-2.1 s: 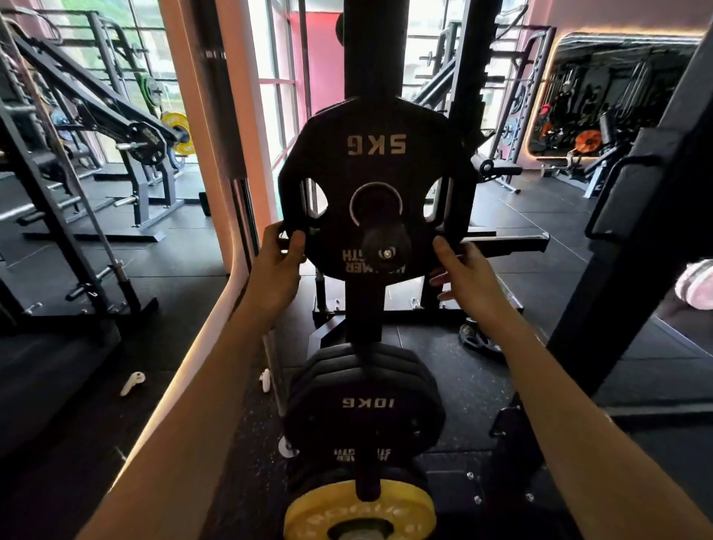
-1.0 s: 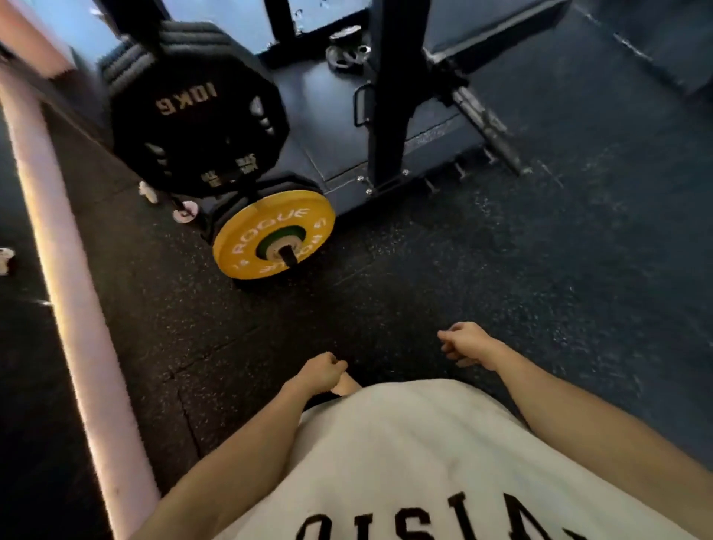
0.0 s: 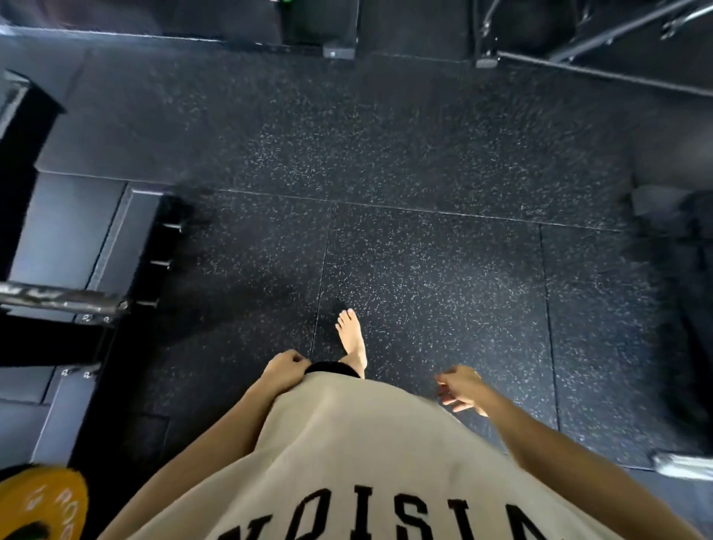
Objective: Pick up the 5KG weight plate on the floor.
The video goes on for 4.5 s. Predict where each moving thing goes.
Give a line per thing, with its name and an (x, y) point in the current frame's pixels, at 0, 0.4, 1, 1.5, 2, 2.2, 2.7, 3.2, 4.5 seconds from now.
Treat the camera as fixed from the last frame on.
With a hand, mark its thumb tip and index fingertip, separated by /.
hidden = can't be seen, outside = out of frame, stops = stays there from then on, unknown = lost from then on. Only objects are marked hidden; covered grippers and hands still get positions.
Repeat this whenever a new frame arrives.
left hand: (306, 360)/(305, 364) (295, 228)/(293, 234) (254, 102)/(254, 114) (159, 33)/(162, 47) (78, 16)/(87, 31) (50, 18)/(60, 31) outside outside outside
right hand: (437, 379)/(438, 384) (420, 226)/(424, 230) (365, 56)/(366, 50) outside outside outside outside outside outside

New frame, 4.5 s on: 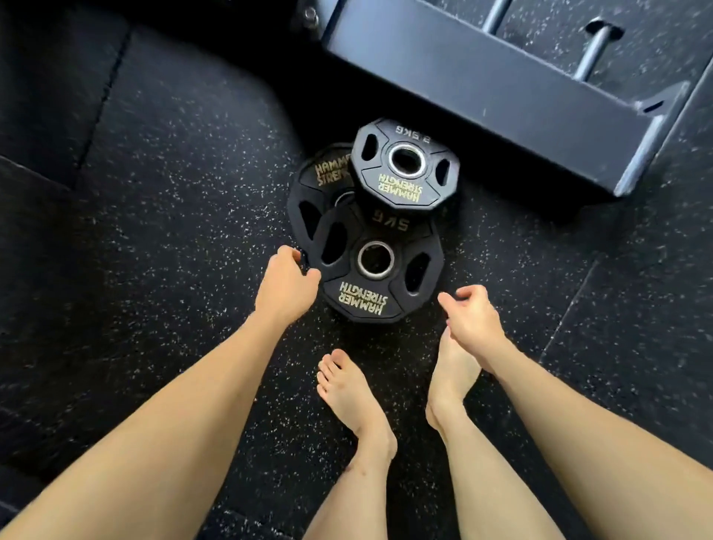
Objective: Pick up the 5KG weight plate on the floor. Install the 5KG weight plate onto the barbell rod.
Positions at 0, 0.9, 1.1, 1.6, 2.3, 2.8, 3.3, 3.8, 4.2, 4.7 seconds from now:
black 5KG weight plate: (375, 261) (385, 307) (395, 363) hidden hidden hidden hidden hidden hidden hidden
left hand: (316, 266)/(301, 255) (329, 325)/(321, 299) (302, 409)/(304, 351) unknown
right hand: (440, 289)/(455, 293) (445, 307)/(444, 304) (482, 357)/(480, 340) unknown

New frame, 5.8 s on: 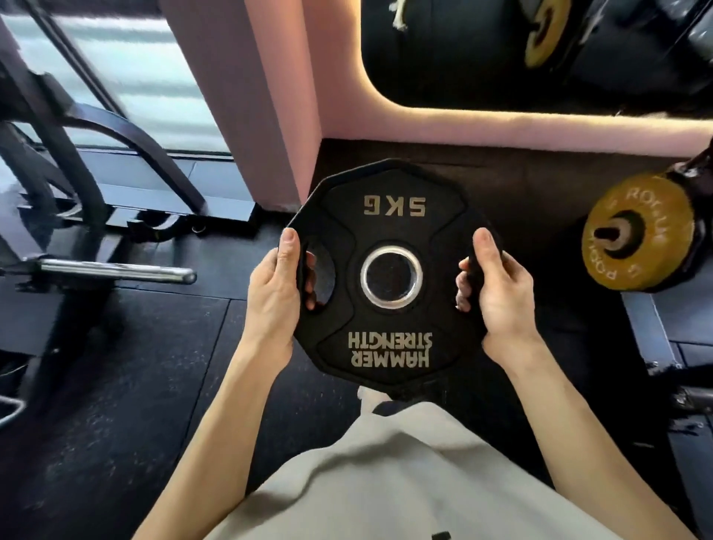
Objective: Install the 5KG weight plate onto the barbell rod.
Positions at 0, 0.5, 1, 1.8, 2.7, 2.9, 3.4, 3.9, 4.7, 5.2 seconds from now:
black 5KG weight plate: (391, 277) (389, 84) outside outside outside outside outside outside outside outside
left hand: (291, 218)/(317, 251) (325, 27)/(339, 62) outside outside outside outside outside outside outside outside
right hand: (477, 220)/(459, 254) (452, 42)/(440, 75) outside/(471, 4) outside outside outside outside outside outside outside

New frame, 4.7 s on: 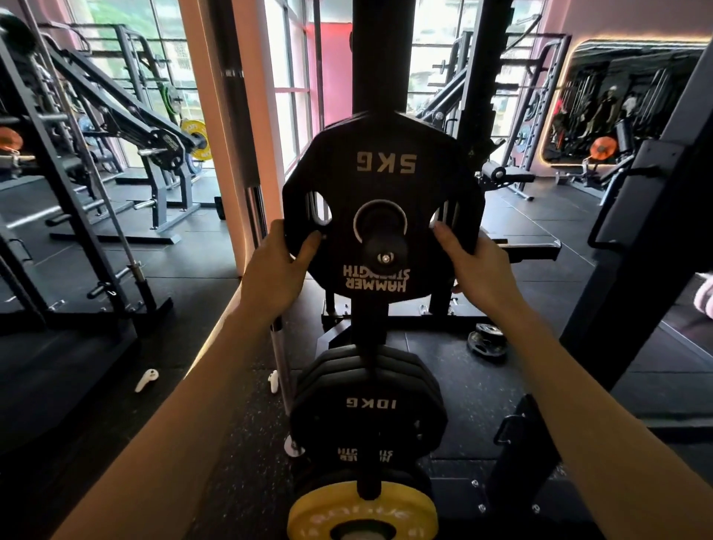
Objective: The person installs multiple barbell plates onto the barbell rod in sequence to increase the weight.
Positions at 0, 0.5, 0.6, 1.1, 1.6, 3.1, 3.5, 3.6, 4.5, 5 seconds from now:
black 5KG weight plate: (381, 216) (357, 308) (357, 308) hidden hidden hidden hidden hidden hidden hidden
left hand: (314, 225)/(299, 217) (306, 464)/(295, 467) (302, 528)/(290, 533) outside outside outside outside unknown
right hand: (440, 220)/(443, 238) (418, 447)/(429, 471) (419, 505)/(432, 532) outside outside unknown

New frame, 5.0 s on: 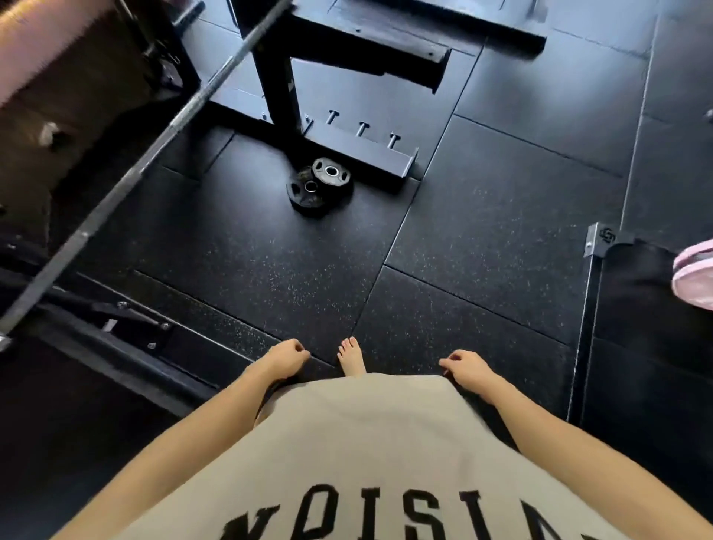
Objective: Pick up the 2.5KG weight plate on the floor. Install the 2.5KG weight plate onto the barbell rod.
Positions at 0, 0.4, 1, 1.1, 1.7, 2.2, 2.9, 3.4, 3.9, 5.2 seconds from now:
black 2.5KG weight plate: (331, 171) (331, 171) (331, 171) (331, 171) (331, 171) (332, 174) (320, 118) (301, 7) outside (634, 181)
left hand: (307, 354)/(301, 357) (295, 248)/(291, 255) (281, 140)/(277, 149) (283, 135)/(279, 145) (305, 158)/(302, 166) (318, 170)/(314, 172) (302, 123)/(301, 117) (268, 5)/(273, 4) outside outside/(692, 228)
right hand: (441, 362)/(444, 371) (404, 237)/(407, 245) (375, 127)/(377, 135) (371, 124)/(371, 130) (352, 169)/(350, 177) (342, 179)/(345, 185) (339, 123)/(340, 126) (332, 11)/(330, 12) outside (539, 161)/(537, 172)

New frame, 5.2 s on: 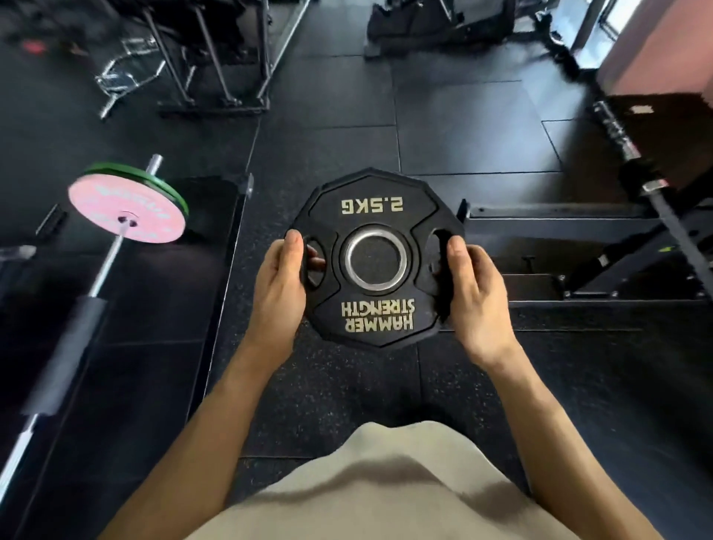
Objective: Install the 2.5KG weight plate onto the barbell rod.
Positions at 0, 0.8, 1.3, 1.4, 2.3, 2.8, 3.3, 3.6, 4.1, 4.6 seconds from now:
black 2.5KG weight plate: (375, 259) (319, 54) outside outside outside outside outside outside outside outside
left hand: (295, 229)/(322, 246) (272, 52)/(289, 66) outside outside outside outside outside outside outside outside
right hand: (456, 240)/(441, 265) (365, 50)/(360, 70) outside outside outside outside outside outside outside outside

